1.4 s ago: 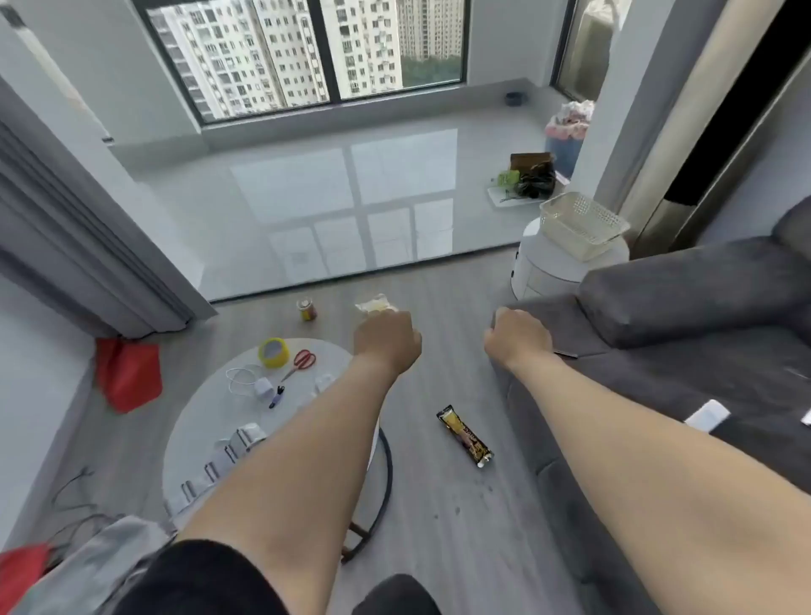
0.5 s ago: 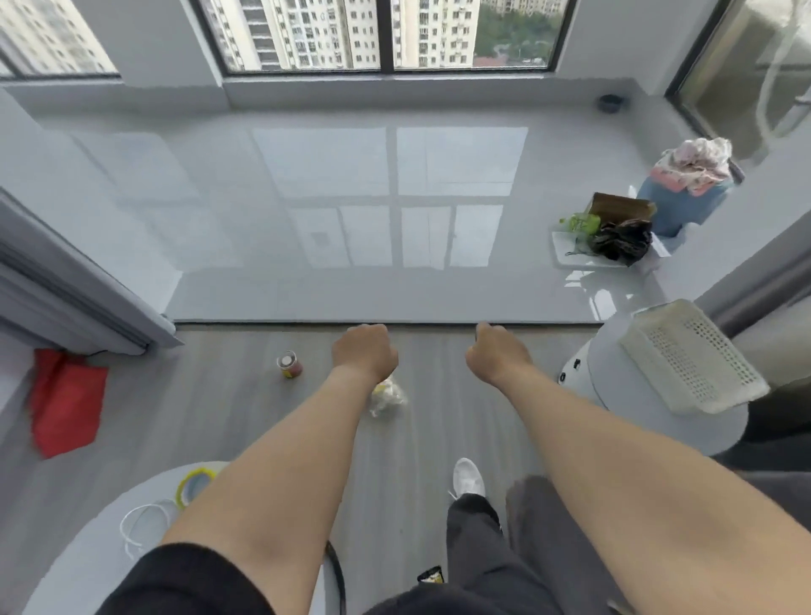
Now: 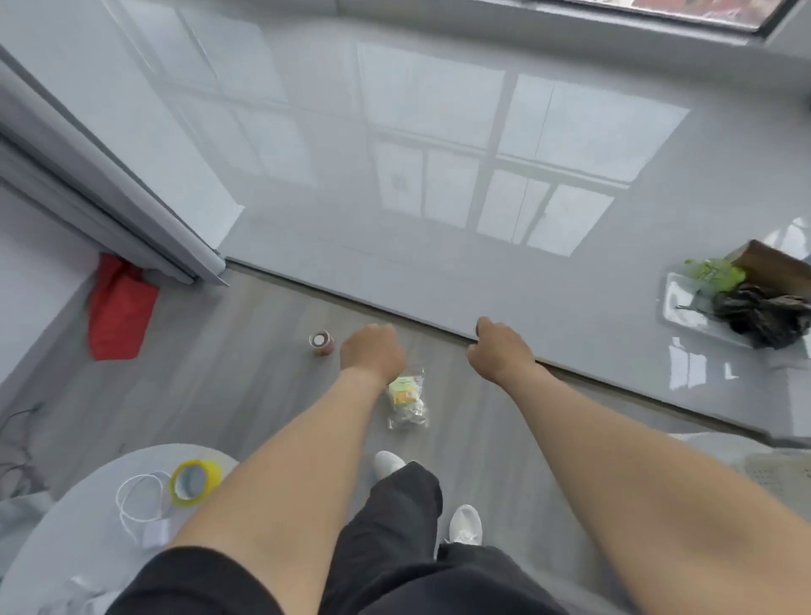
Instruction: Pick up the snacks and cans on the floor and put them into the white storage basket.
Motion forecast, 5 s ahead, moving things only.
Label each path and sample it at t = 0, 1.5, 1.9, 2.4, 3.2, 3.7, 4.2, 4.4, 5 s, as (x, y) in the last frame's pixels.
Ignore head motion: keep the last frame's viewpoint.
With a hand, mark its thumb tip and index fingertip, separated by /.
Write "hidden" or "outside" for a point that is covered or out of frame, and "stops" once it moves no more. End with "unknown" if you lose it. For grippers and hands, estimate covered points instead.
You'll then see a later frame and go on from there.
clear snack bag with green-yellow label: (407, 398) (407, 398) (397, 400) (396, 398) (322, 373) (338, 391) (455, 441) (539, 455) (799, 496)
small clear can of red snacks: (322, 342) (322, 342) (322, 342) (322, 342) (322, 342) (330, 356) (414, 420) (488, 440) (727, 523)
left hand: (387, 343)/(387, 345) (412, 407)/(408, 422) (405, 403)/(397, 432) (402, 399)/(402, 410) (333, 380)/(333, 381) (352, 394)/(353, 394) (465, 430)/(467, 424) (547, 434)/(546, 428) (787, 466)/(778, 458)
right hand: (483, 345)/(482, 335) (388, 383)/(376, 386) (383, 404)/(366, 386) (381, 399)/(372, 393) (334, 346)/(309, 352) (335, 356)/(319, 360) (424, 417)/(406, 432) (503, 432)/(486, 458) (754, 507)/(760, 556)

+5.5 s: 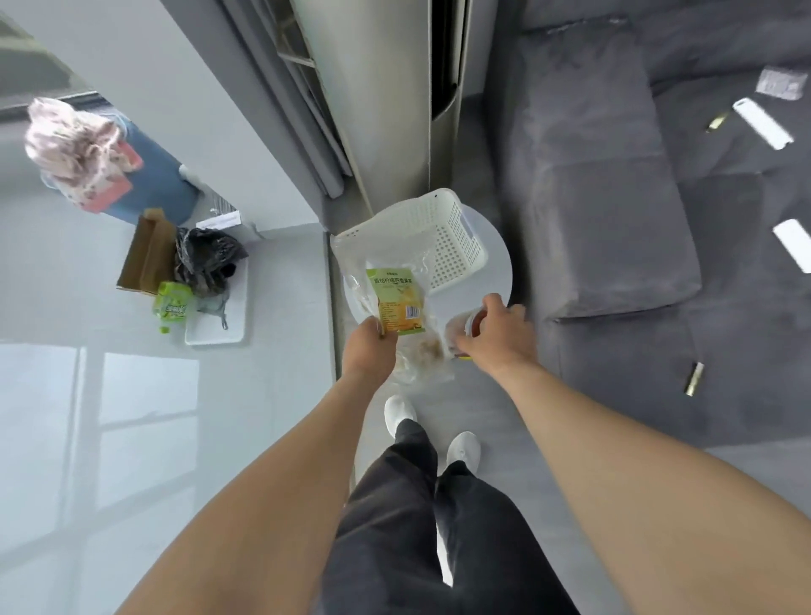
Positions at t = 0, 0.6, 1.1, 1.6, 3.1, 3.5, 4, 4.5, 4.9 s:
clear snack bag with green-yellow label: (399, 307) (369, 262) (402, 273) (386, 270) (399, 275) stops
small clear can of red snacks: (466, 334) (437, 263) (442, 258) (448, 263) (456, 256) (457, 248) stops
left hand: (388, 330)/(387, 336) (368, 278)/(363, 278) (395, 273)/(391, 252) (394, 286)/(385, 267) (408, 286)/(379, 256) (409, 280)/(381, 255) (414, 277)/(396, 247) (567, 360)/(566, 350) (706, 533)/(701, 517)
right hand: (456, 336)/(485, 309) (422, 260)/(446, 237) (432, 262)/(445, 236) (437, 268)/(452, 245) (450, 266)/(454, 233) (451, 256)/(473, 221) (476, 273)/(496, 243) (619, 431)/(618, 439) (718, 600)/(721, 603)

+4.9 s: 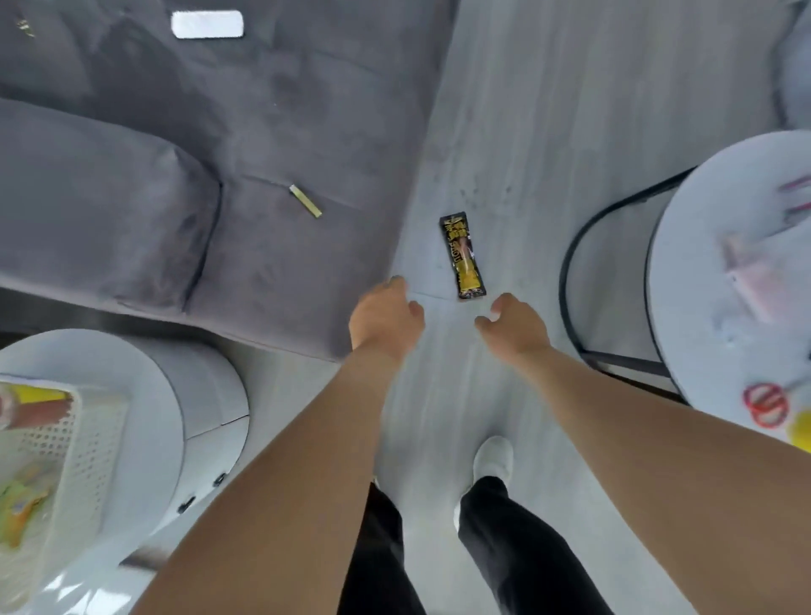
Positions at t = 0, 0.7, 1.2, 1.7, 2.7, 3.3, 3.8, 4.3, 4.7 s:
long black and gold snack packet: (463, 256) (465, 256) (459, 274) (409, 359) outside (34, 480) (5, 499) outside outside
white perforated storage basket: (44, 488) (44, 488) (44, 488) (44, 488) (44, 488) (44, 488) (44, 488) (2, 453) outside
left hand: (409, 300)/(401, 291) (465, 249)/(460, 248) (462, 273)/(455, 266) (414, 373)/(406, 362) outside (50, 511)/(62, 480) outside outside outside
right hand: (485, 317)/(495, 310) (462, 279)/(480, 275) (466, 300)/(472, 302) (448, 354)/(422, 321) (8, 482)/outside (47, 452)/(50, 441) (13, 456)/(27, 447) (64, 388)/(46, 366) (30, 381)/(7, 362)

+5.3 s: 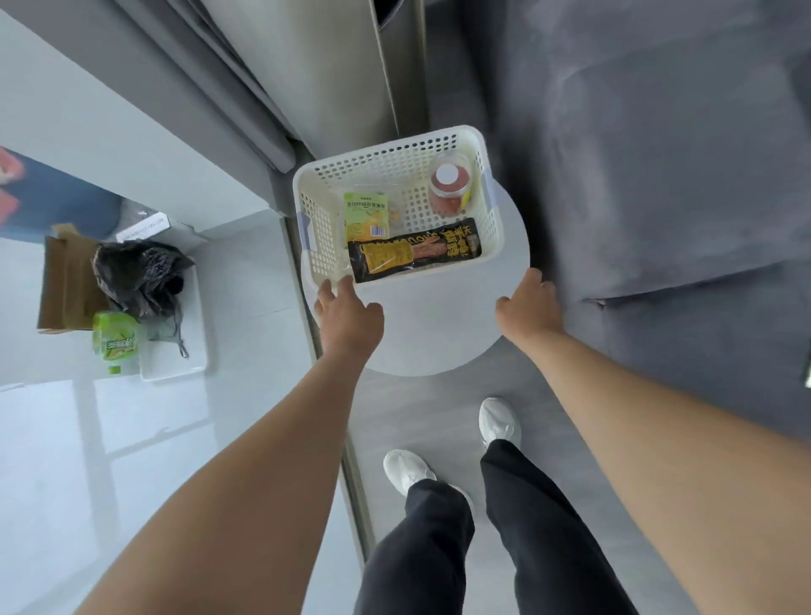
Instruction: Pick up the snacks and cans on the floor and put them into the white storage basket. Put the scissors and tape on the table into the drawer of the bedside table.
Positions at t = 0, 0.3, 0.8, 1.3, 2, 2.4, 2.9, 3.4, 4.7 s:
red-handled scissors: hidden hidden hidden outside outside outside outside outside (444, 410)
small clear plastic case: hidden hidden hidden outside outside outside outside outside (389, 413)
left hand: (366, 307)/(345, 276) (447, 339)/(440, 299) (685, 587)/(690, 538) outside outside outside outside outside (397, 416)/(394, 407)
right hand: (511, 298)/(527, 282) (561, 360)/(579, 346) outside outside outside outside outside outside (439, 414)/(446, 414)

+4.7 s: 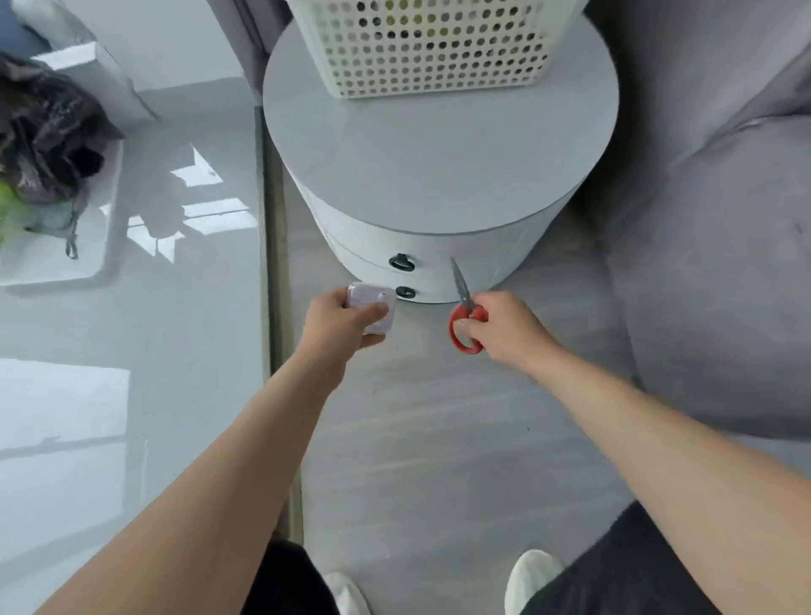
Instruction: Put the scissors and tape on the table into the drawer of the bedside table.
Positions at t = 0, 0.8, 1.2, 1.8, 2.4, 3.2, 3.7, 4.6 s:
red-handled scissors: (465, 312) (417, 256) (470, 208) (459, 207) (462, 211) (443, 270) (438, 281) (402, 302)
small clear plastic case: (371, 307) (400, 272) (444, 204) (437, 207) (442, 216) (439, 288) (437, 300) (335, 264)
curved white drawer with black ring pull: (403, 257) (403, 257) (403, 257) (406, 256) (407, 273) (399, 297) (400, 308) (395, 307)
left hand: (386, 307)/(380, 300) (395, 251)/(414, 252) (402, 263)/(401, 264) (398, 274)/(393, 257) (368, 272)/(367, 248) (364, 287)/(348, 302) (372, 296)/(353, 308) (304, 255)/(324, 246)
right hand: (457, 317)/(468, 321) (409, 254)/(397, 243) (460, 198)/(452, 189) (447, 193)/(442, 188) (460, 194)/(458, 194) (432, 261)/(436, 264) (427, 275)/(430, 277) (407, 297)/(403, 299)

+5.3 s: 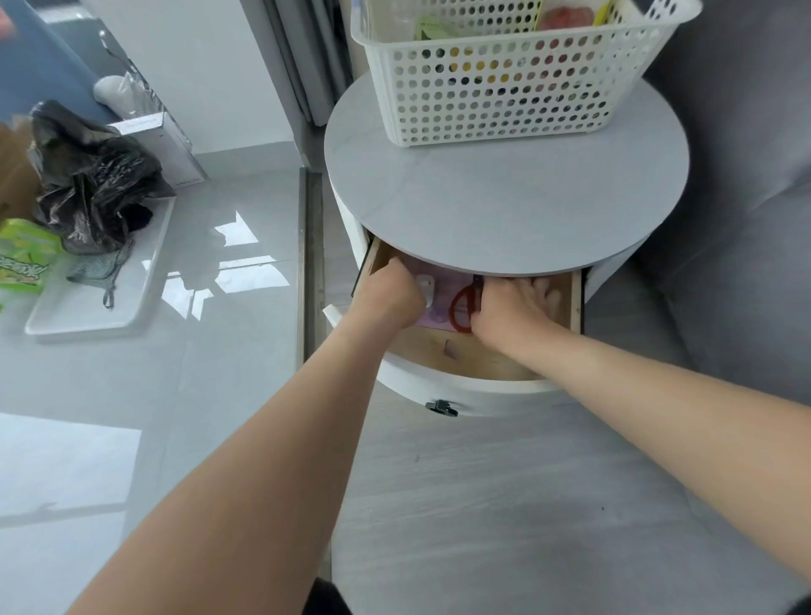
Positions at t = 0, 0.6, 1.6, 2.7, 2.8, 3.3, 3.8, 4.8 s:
red-handled scissors: (471, 302) (469, 306) (448, 284) (642, 260) (642, 260) hidden hidden hidden
small clear plastic case: (422, 292) (415, 272) (407, 262) hidden hidden hidden hidden hidden
left hand: (403, 294)/(398, 276) (422, 309)/(432, 306) (414, 296)/(404, 273) unknown
right hand: (481, 311)/(488, 282) (464, 298)/(459, 299) (465, 307)/(458, 287) unknown

